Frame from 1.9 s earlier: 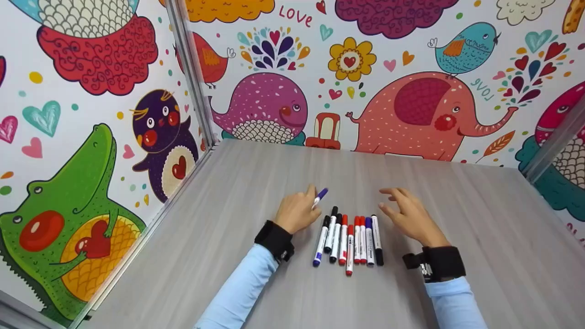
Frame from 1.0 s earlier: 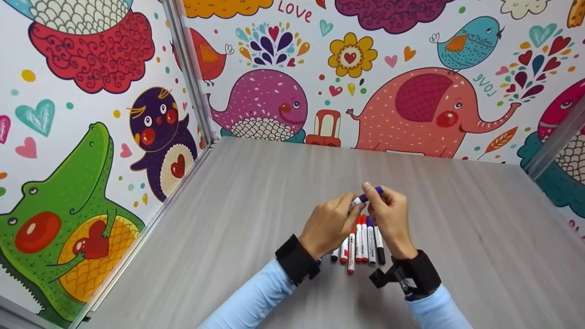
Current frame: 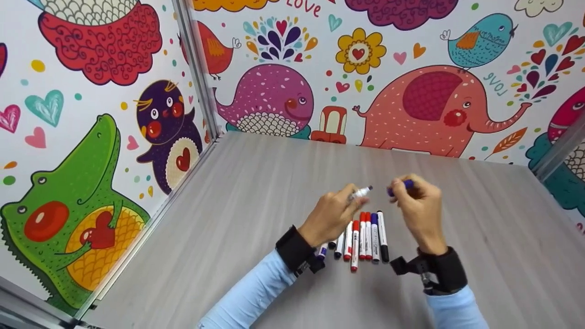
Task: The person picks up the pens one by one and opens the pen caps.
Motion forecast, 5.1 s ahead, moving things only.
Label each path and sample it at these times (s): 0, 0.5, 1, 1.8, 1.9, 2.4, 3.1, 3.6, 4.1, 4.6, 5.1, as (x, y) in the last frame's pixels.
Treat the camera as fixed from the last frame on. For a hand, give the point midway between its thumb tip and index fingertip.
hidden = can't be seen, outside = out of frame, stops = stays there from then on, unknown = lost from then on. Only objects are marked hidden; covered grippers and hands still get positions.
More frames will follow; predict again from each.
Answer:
white marker with black end: (358, 194) (282, 170) (252, 184) (252, 187) (252, 186) (250, 190) (247, 195) stops
blue marker cap: (400, 187) (419, 171) (417, 173) (421, 169) (423, 168) (464, 179) (491, 222) (494, 231) (492, 231) (493, 236) (493, 236)
white marker with blue end: (323, 251) (323, 251) (323, 251) (323, 251) (323, 251) (323, 251) (323, 251) (323, 251) (323, 251) (326, 240) (317, 234)
left hand: (360, 204) (282, 173) (250, 191) (248, 196) (248, 196) (263, 180) (315, 197) (317, 201) (321, 211) (326, 234) (319, 231)
right hand: (393, 190) (411, 177) (413, 176) (418, 175) (421, 175) (466, 186) (495, 233) (499, 242) (498, 242) (508, 220) (469, 189)

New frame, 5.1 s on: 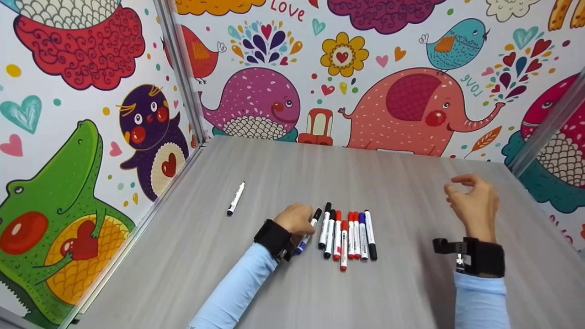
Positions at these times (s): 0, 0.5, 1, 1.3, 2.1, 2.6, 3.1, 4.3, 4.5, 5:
white marker with blue end: (307, 234) (306, 207) (329, 187) (342, 195) (339, 202) (343, 199) stops
black marker cap: (317, 214) (312, 200) (343, 175) (356, 184) (356, 189) (362, 190) stops
left hand: (309, 232) (304, 218) (335, 194) (346, 206) (346, 212) (347, 209) (347, 212) (349, 215) stops
right hand: (451, 185) (420, 180) (385, 182) (359, 190) (352, 197) stops

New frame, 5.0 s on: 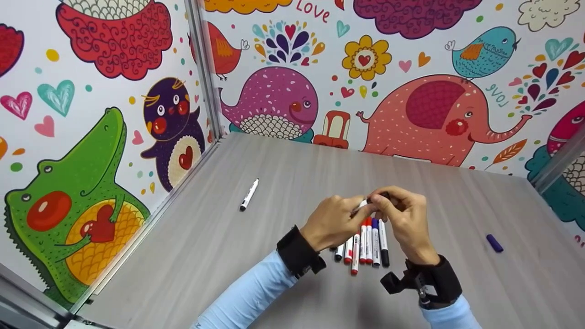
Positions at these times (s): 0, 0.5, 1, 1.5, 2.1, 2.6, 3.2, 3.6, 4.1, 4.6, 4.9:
white marker with blue end: (361, 205) (363, 206) (361, 205) (360, 204) (360, 203) (362, 202) (339, 186) (295, 185) (270, 187) (265, 188) (261, 186)
black marker cap: (380, 196) (384, 195) (382, 194) (381, 192) (381, 192) (392, 188) stops
left hand: (365, 219) (368, 220) (369, 218) (368, 217) (368, 217) (368, 217) (337, 196) (288, 194) (266, 195) (260, 196) (257, 195)
right hand: (371, 201) (375, 202) (372, 201) (373, 197) (377, 197) (389, 190) stops

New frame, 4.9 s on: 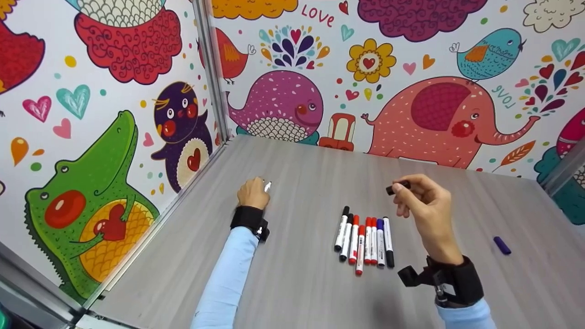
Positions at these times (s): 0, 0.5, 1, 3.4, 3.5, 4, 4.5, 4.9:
black marker cap: (397, 187) (395, 188) (427, 179) (505, 247) stops
white marker with black end: (342, 232) (342, 232) (342, 232) (342, 232) (342, 232) (341, 232) (338, 228) (327, 215)
black marker cap: (346, 210) (346, 210) (346, 210) (346, 210) (346, 210) (344, 211) (346, 212) (330, 206)
left hand: (263, 196) (269, 198) (297, 214) (315, 212) (329, 217) (338, 225) (334, 226) (323, 225)
right hand: (395, 190) (392, 191) (427, 183) (521, 223) (518, 216) (457, 183) (451, 184) (446, 185)

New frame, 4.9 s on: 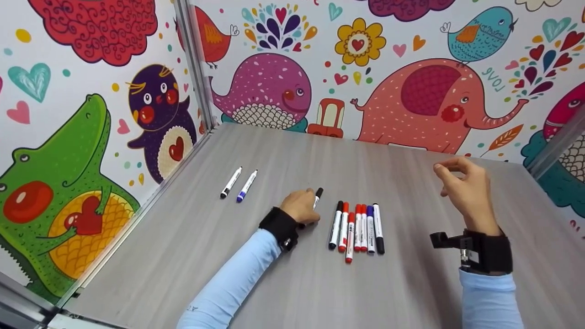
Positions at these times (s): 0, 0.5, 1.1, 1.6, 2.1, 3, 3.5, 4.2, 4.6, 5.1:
white marker with black end: (315, 202) (319, 192) (349, 178) (360, 186) (362, 187) (362, 187) (361, 189) (365, 187) (363, 188) (360, 184)
black marker cap: (319, 193) (325, 178) (363, 169) (370, 182) (371, 184) (371, 185) (371, 186) (383, 183) (379, 181) (377, 177)
left hand: (312, 213) (318, 200) (350, 188) (359, 197) (358, 198) (360, 196) (360, 199) (363, 201) (364, 200) (361, 197)
right hand: (437, 169) (429, 171) (407, 175) (372, 187) (371, 191) (371, 193) (372, 195) (380, 194) (372, 190) (373, 183)

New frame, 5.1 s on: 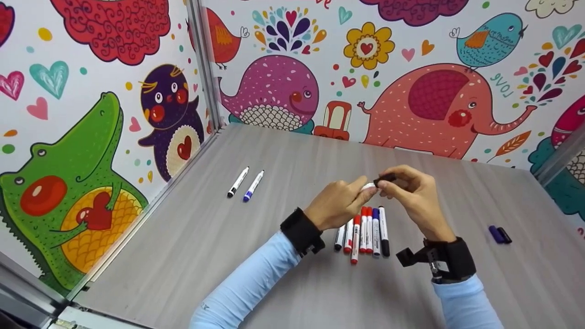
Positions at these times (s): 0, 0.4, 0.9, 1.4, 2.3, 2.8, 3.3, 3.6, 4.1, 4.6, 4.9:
white marker with black end: (367, 186) (368, 184) (328, 173) (283, 184) (264, 176) (261, 175) (253, 185) stops
black marker cap: (385, 179) (396, 171) (403, 169) (398, 171) (394, 173) (393, 174) (421, 168) (481, 175) (518, 225) (509, 235) (508, 236)
left hand: (368, 199) (362, 196) (324, 181) (277, 193) (260, 184) (257, 182) (287, 195) (300, 205) stops
right hand: (380, 185) (393, 172) (400, 169) (395, 172) (390, 176) (389, 176) (419, 174) (477, 182) (520, 232) (519, 243) (520, 242)

